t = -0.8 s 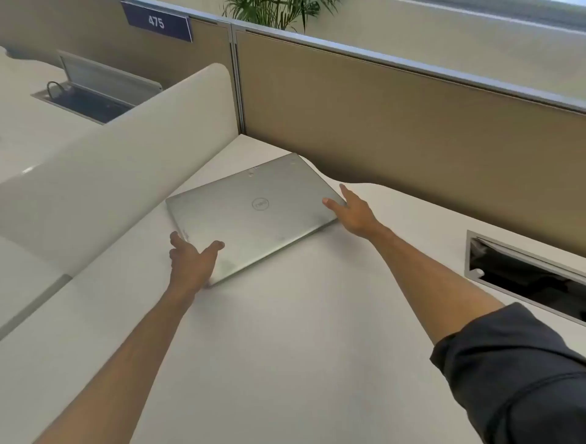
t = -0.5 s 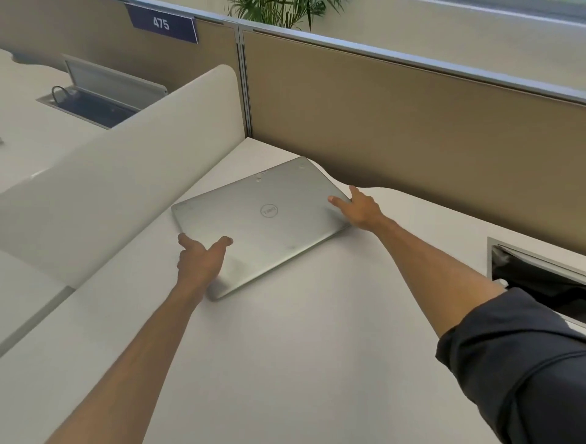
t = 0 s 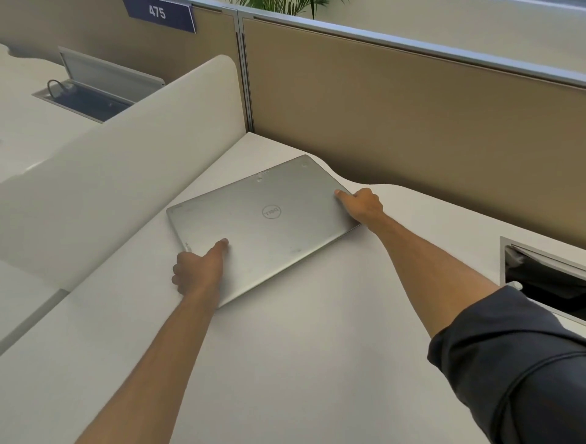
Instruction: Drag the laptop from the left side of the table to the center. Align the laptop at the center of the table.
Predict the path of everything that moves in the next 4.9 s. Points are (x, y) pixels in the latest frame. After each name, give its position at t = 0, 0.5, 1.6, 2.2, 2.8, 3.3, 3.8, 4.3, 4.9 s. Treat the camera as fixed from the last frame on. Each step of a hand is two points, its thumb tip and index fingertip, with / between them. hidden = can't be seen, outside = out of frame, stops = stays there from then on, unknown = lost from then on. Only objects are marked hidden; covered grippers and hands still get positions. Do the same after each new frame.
silver Dell laptop: (269, 221) (283, 241) (351, 353) (416, 441) outside outside outside outside outside
left hand: (225, 239)/(196, 259) (224, 267)/(201, 280) (259, 395)/(236, 394) outside outside outside outside outside outside
right hand: (337, 191)/(351, 203) (354, 205)/(363, 224) (448, 307)/(448, 333) (537, 396)/(523, 413) outside outside outside outside outside

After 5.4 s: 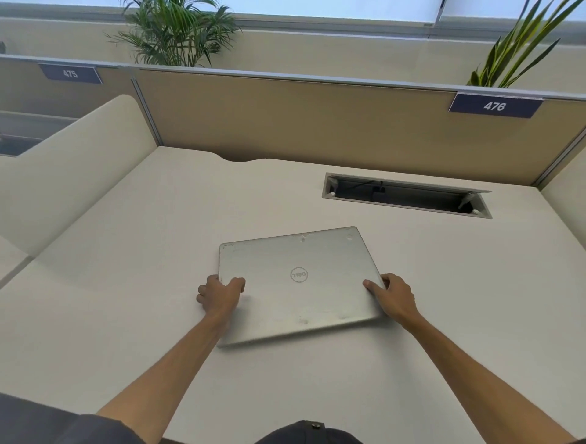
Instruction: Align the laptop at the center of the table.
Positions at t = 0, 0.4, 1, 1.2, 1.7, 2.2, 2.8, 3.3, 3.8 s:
silver Dell laptop: (299, 282) (305, 277) (313, 270) stops
left hand: (240, 289)/(221, 281) (245, 268)/(236, 264) (255, 252)/(247, 249) (255, 253)/(245, 250) (260, 315)/(237, 263) (256, 313)/(238, 264) (256, 309)/(234, 264) stops
right hand: (365, 282)/(376, 286) (373, 288)/(384, 294) (378, 292)/(388, 296) (379, 292)/(388, 296) (349, 324)/(396, 293) stops

